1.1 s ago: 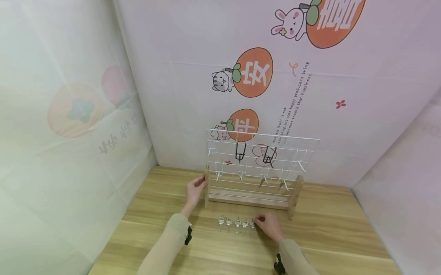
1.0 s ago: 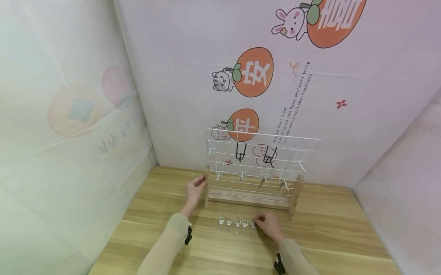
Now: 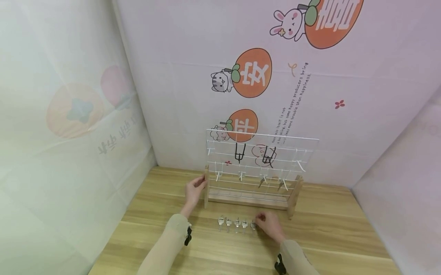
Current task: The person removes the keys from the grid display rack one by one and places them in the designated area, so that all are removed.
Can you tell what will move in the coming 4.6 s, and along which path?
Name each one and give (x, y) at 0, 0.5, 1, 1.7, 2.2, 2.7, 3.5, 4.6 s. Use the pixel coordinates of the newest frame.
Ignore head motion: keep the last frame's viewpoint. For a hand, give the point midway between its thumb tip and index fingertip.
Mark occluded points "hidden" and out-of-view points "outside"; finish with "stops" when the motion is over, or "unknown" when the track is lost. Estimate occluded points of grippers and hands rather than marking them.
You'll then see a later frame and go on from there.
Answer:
silver key on a ring: (240, 176) (240, 176) (240, 176) (240, 176) (239, 178) (238, 180) (238, 185) (245, 196)
right hand: (260, 220) (255, 207) (249, 189) (247, 178) (245, 178) (245, 179) (244, 181) (251, 195)

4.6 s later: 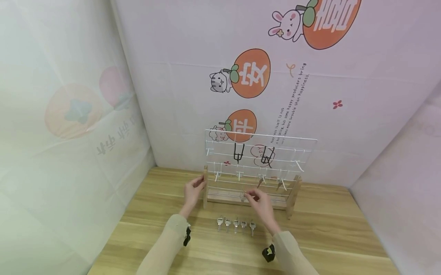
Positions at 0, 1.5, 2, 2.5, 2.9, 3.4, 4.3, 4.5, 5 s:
silver key on a ring: (244, 196) (260, 225) stops
right hand: (249, 195) (267, 221) (267, 222) (267, 223) (267, 223) (267, 224) (266, 208) (265, 200) (267, 185)

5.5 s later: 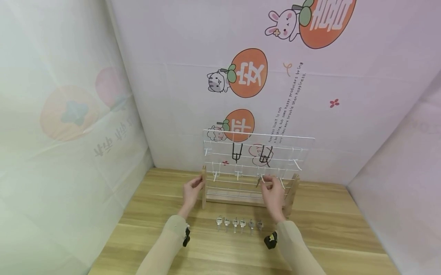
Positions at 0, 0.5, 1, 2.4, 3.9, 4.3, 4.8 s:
silver key on a ring: (259, 180) (259, 180) (260, 182) (259, 185) (265, 198) (270, 207) (271, 217)
right hand: (266, 180) (266, 178) (267, 179) (267, 183) (273, 195) (276, 205) (279, 214)

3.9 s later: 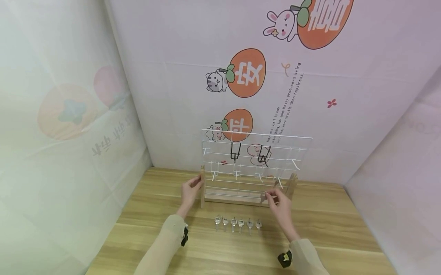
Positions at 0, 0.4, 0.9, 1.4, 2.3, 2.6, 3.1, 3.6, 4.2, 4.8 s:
silver key on a ring: (263, 197) (268, 206) (269, 217) (270, 224) stops
right hand: (271, 195) (274, 204) (277, 213) (276, 217) (272, 222) (272, 222) (273, 223) (275, 218) (283, 196) (286, 182)

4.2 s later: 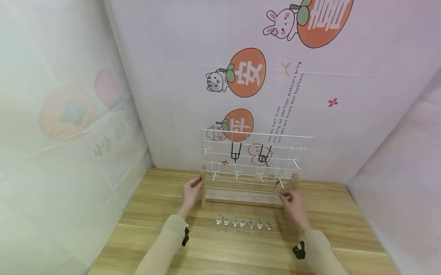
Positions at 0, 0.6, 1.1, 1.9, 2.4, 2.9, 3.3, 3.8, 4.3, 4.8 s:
silver key on a ring: (277, 183) (277, 183) (277, 183) (278, 185) (278, 189) (279, 190) (278, 191) (280, 194) (282, 203) (282, 213)
right hand: (285, 195) (288, 182) (286, 182) (286, 184) (286, 186) (287, 186) (287, 188) (288, 190) (288, 197) (288, 208)

